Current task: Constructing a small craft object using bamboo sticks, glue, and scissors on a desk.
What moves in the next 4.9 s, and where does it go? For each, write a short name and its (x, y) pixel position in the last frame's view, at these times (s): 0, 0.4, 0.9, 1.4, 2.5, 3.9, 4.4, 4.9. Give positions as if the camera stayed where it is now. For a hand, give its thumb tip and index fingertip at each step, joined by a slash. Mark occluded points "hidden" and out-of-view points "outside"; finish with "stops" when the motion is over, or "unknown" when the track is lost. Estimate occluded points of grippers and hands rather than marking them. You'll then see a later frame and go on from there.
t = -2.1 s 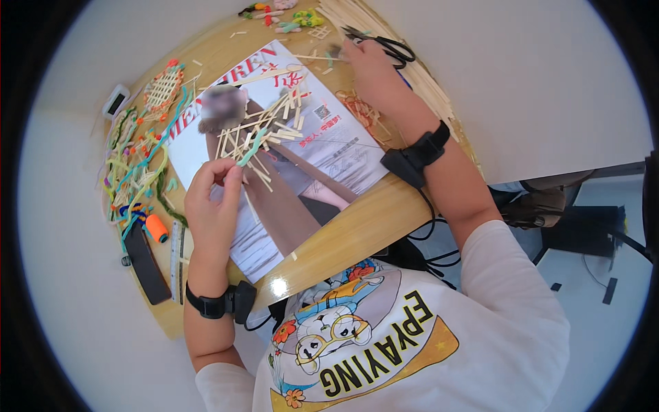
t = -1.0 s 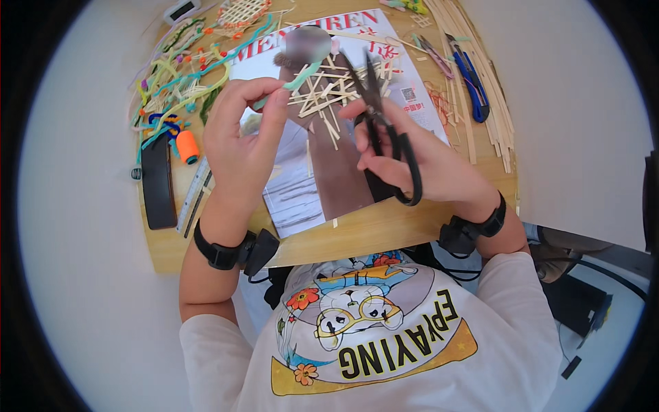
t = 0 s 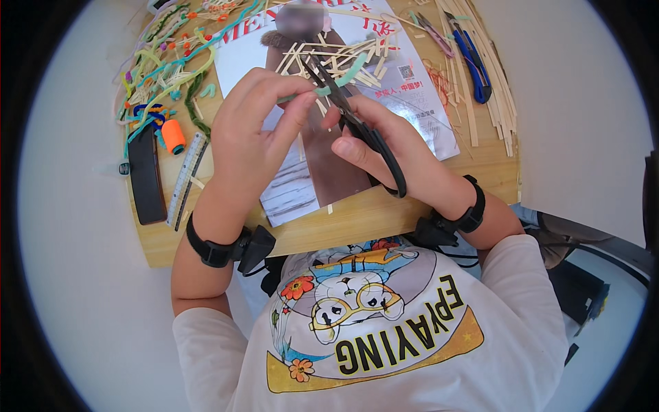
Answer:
black scissors: (356, 124) (356, 134) (359, 152) (359, 157) (364, 147) (425, 70) (467, 14) (451, 6)
long mint green pipe cleaner: (332, 88) (329, 89) (285, 99) (287, 115) (314, 124) (214, 69) (201, 89) hidden
left hand: (307, 98)/(305, 87) (306, 96)/(294, 65) (286, 121)/(342, 121) (262, 77)/(332, 114) (322, 145)/(337, 123) (216, 75)/(218, 76) (199, 93)/(192, 84) (211, 89)/(204, 85)
right hand: (333, 148)/(333, 129) (333, 157)/(334, 146) (342, 182)/(330, 172) (340, 192)/(322, 156) (358, 182)/(334, 168) (394, 96)/(395, 45) (471, 27)/(472, 13) (451, 17)/(453, 5)

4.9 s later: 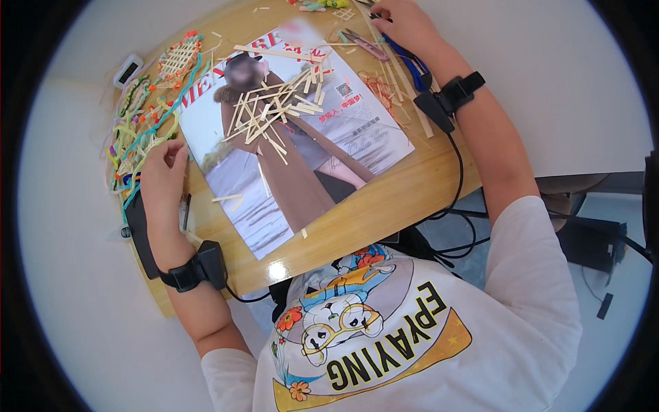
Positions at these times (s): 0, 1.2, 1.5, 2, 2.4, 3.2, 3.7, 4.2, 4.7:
long mint green pipe cleaner: hidden hidden (188, 162) (185, 159) (180, 143) (250, 160) (270, 175) (265, 160) (250, 144)
short mint green pipe cleaner piece: hidden hidden (327, 28) (292, 112) (304, 116) (306, 158) (311, 132) (296, 128) (310, 100)
bent mint green pipe cleaner piece: (176, 156) (176, 156) (176, 156) (176, 156) (175, 148) (217, 156) (275, 157) (277, 148) (267, 135)
left hand: (184, 150)/(178, 147) (184, 153)/(180, 154) (173, 145)/(171, 143) (192, 160)/(175, 154) (184, 150)/(178, 149) (270, 161)/(268, 156) (278, 171)/(276, 165) (284, 163)/(289, 158) (266, 145)/(275, 126)
right hand: (378, 21)/(378, 9) (355, 13)/(358, 11) (335, 33)/(326, 29) (299, 121)/(290, 117) (301, 135)/(294, 133) (294, 159)/(276, 150) (289, 150)/(289, 154) (281, 139)/(270, 155) (297, 109)/(283, 120)

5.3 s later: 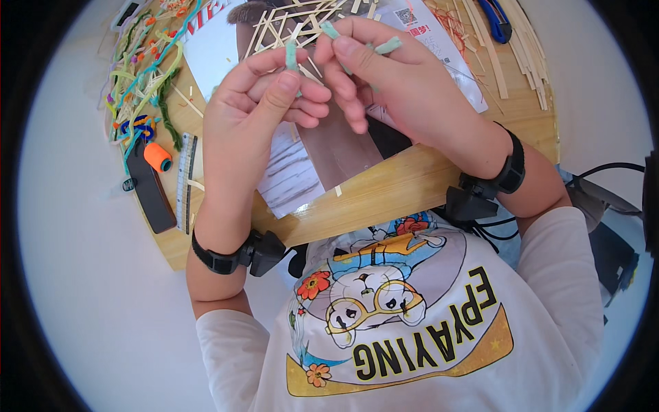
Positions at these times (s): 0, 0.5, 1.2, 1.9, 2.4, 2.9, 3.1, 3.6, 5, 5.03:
long mint green pipe cleaner: (291, 60) (319, 72) (377, 23) (373, 36) (378, 33) (347, 44) (264, 40) (193, 47) stops
short mint green pipe cleaner piece: (388, 45) (371, 55) (395, 27) (384, 39) (389, 37) (364, 46) (302, 80) (183, 42) stops
bent mint green pipe cleaner piece: (329, 31) (304, 54) hidden hidden hidden hidden hidden (180, 54) stops
dark green pipe cleaner: (165, 105) (165, 105) (165, 105) (165, 105) (157, 93) (99, 127) (79, 154) (150, 97) stops
tangle of teal and yellow pipe cleaners: (141, 75) (141, 75) (135, 82) (114, 89) stops
left hand: (292, 70)/(306, 65) (308, 79)/(309, 85) (140, 106)/(132, 99) (103, 118)/(81, 133) (164, 103)/(153, 105) (96, 112)/(101, 104) (78, 130)/(82, 119) (156, 90)/(151, 88) (123, 193)/(103, 190) (124, 191)/(102, 188)
right hand: (339, 38)/(320, 67) (324, 48)/(288, 69) (357, 23)/(348, 44) (348, 39)/(349, 68) (353, 34)/(348, 66) (328, 48)/(313, 67) (244, 59)/(238, 65) (184, 30)/(192, 17) (351, 93)/(327, 91) (350, 94)/(327, 92)

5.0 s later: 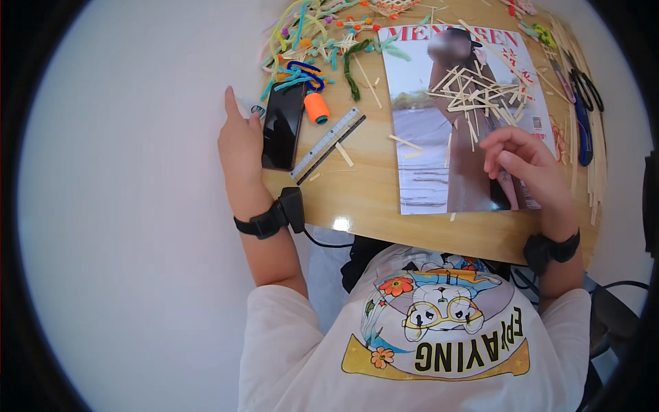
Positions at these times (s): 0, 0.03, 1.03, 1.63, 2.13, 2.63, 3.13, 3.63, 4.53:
white glue bottle: (253, 109) (252, 111) (288, 66) (486, 121) (486, 126) (485, 131) (479, 129) (478, 135) (492, 175)
white conical glue cap: hidden hidden (285, 25) (531, 84) (547, 75) (544, 80) (538, 92) (529, 112) (523, 174)
left hand: (251, 114)/(229, 98) (251, 113)/(229, 96) (274, 77)/(272, 66) (512, 123)/(502, 98) (505, 143)/(507, 120) (504, 147)/(498, 123) (498, 141)/(497, 126) (506, 146)/(487, 114) (507, 207)/(498, 162)
right hand: (500, 157)/(485, 147) (500, 158)/(485, 148) (501, 154)/(486, 145) (534, 94)/(510, 75) (565, 68)/(531, 60) (567, 72)/(543, 68) (552, 83)/(526, 76) (539, 116)/(525, 103) (526, 185)/(534, 171)

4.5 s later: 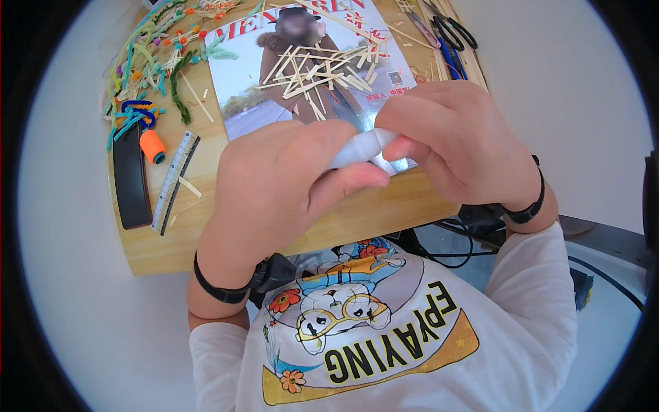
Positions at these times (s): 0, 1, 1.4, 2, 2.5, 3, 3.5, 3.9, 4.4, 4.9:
white glue bottle: (345, 153) (350, 159) (363, 157) (339, 146) (359, 159) (349, 142) (338, 132) (338, 131) (322, 117) (328, 131)
white conical glue cap: (383, 139) (393, 144) (388, 149) (395, 126) (394, 148) (395, 127) (395, 95) (387, 88) (377, 71) (396, 102)
left hand: (373, 185)/(345, 138) (390, 190)/(357, 148) (377, 192)/(351, 146) (400, 181)/(352, 134) (377, 187)/(352, 145) (387, 173)/(354, 130) (355, 143)/(360, 122) (346, 131)/(356, 123) (340, 109)/(348, 108) (364, 134)/(349, 114)
right hand: (391, 151)/(397, 131) (412, 155)/(411, 135) (393, 149)/(403, 154) (410, 140)/(403, 105) (403, 155)/(413, 141) (389, 144)/(397, 122) (422, 98)/(374, 75) (431, 70)/(396, 90) (396, 80)/(363, 48) (394, 119)/(384, 91)

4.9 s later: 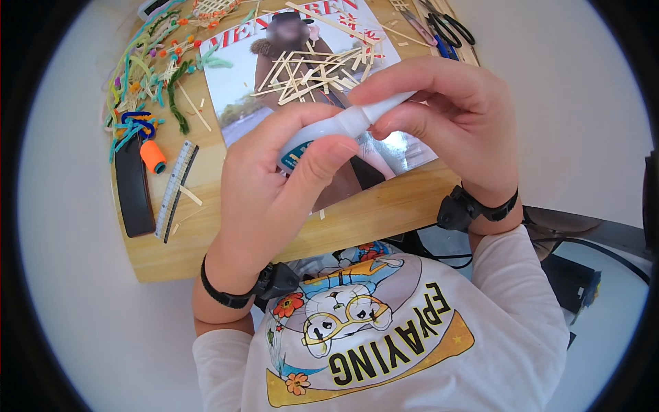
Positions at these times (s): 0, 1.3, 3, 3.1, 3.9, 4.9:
white glue bottle: (317, 138) (227, 92) (235, 79) stops
white conical glue cap: (384, 105) (383, 96) (355, 125) (357, 126) (342, 137) (344, 125)
pink thread snips: (419, 28) (419, 28) (419, 28) (419, 28) (405, 17) (387, 98)
left hand: (350, 140)/(339, 119) (232, 95)/(228, 79) (343, 154)/(338, 109) (344, 155)/(342, 112) (353, 153)/(344, 132) (342, 133)/(353, 110)
right hand: (383, 122)/(371, 94) (395, 100)/(375, 81) (365, 124)/(354, 117) (370, 124)/(360, 116) (410, 26)/(408, 10) (391, 102)/(373, 87)

